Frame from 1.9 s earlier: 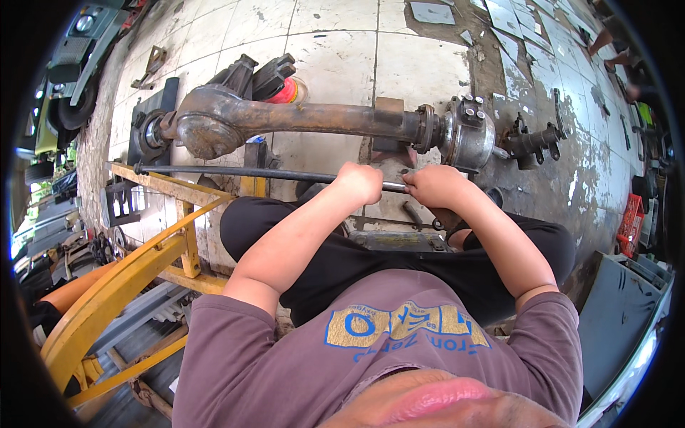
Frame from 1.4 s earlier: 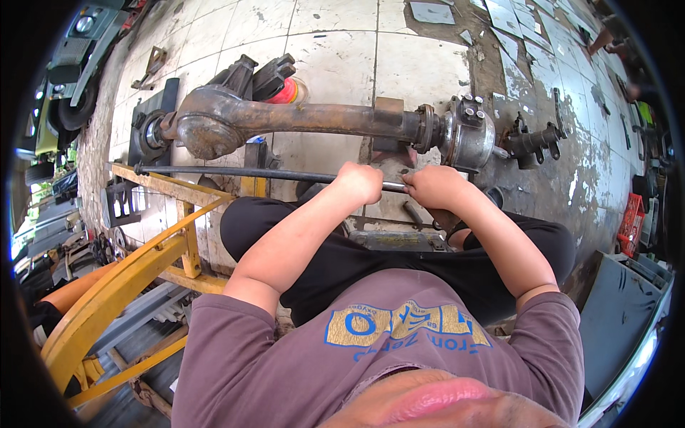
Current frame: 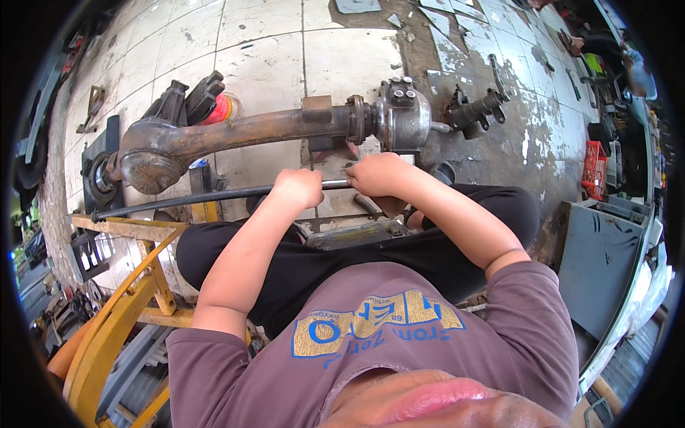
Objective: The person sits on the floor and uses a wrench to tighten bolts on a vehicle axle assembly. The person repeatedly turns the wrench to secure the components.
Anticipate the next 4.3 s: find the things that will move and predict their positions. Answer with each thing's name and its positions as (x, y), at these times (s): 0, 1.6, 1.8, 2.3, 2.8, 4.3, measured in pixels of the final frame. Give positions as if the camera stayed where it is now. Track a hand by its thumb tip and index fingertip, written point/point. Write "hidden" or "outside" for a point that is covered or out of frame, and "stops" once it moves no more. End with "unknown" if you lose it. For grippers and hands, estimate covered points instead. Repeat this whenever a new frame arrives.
long dark steel tie rod: (238, 194) (232, 196) (230, 196) (227, 199) (228, 199) (216, 203)
right hand: (351, 187)/(359, 187) (360, 189)/(367, 189) (360, 187)/(369, 186) stops

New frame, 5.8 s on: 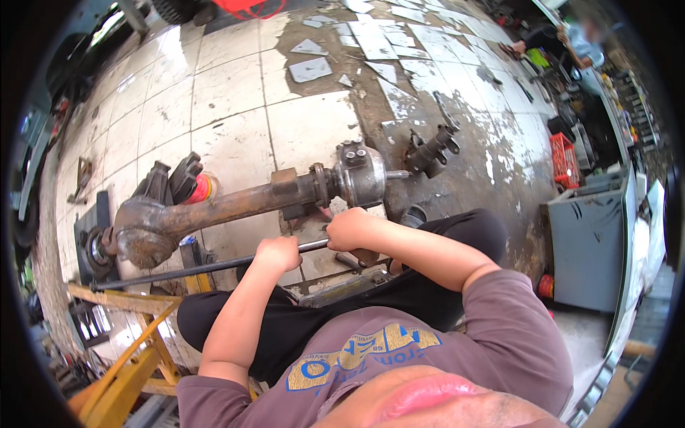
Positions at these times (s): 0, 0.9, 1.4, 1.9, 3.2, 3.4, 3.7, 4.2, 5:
long dark steel tie rod: (223, 265) (226, 266) (241, 271) (241, 271) (241, 271) (232, 268) stops
flat rust-brown strip: (366, 256) (366, 257) (378, 228) (306, 160) (324, 184) hidden hidden hidden hidden
left hand: (296, 259)/(289, 250) (296, 258)/(288, 249) (304, 242)/(297, 226) (283, 184)/(276, 182) (309, 249)/(301, 234) (295, 263)/(288, 257) (291, 265)/(285, 259) (276, 267)/(272, 258) (298, 257)/(290, 254)
right hand: (332, 247)/(341, 242) (332, 245)/(338, 240) (331, 216)/(332, 213) (344, 151)/(329, 145) (334, 186)/(329, 178) (339, 231)/(323, 224) (348, 237)/(327, 231) (339, 236)/(327, 236) (348, 234)/(344, 236)

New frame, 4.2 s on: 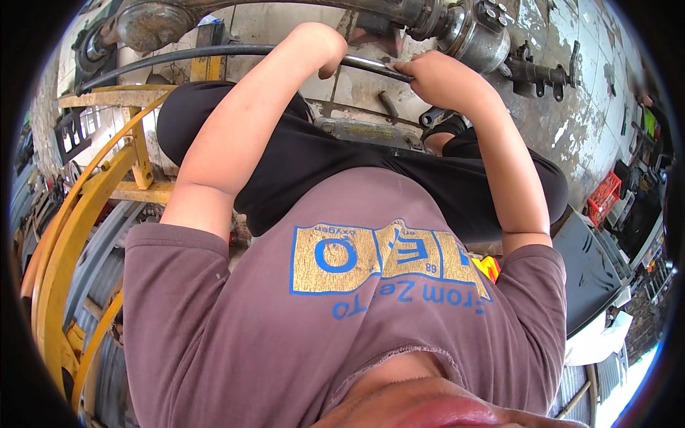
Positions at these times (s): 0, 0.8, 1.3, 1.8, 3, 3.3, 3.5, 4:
long dark steel tie rod: (261, 49) (269, 50) (268, 49) (268, 47) (252, 47) (243, 48) (247, 49) (249, 49)
left hand: (319, 74)/(319, 62) (353, 74)/(344, 67) stops
right hand: (417, 79)/(401, 70) (427, 83)/(419, 82) stops

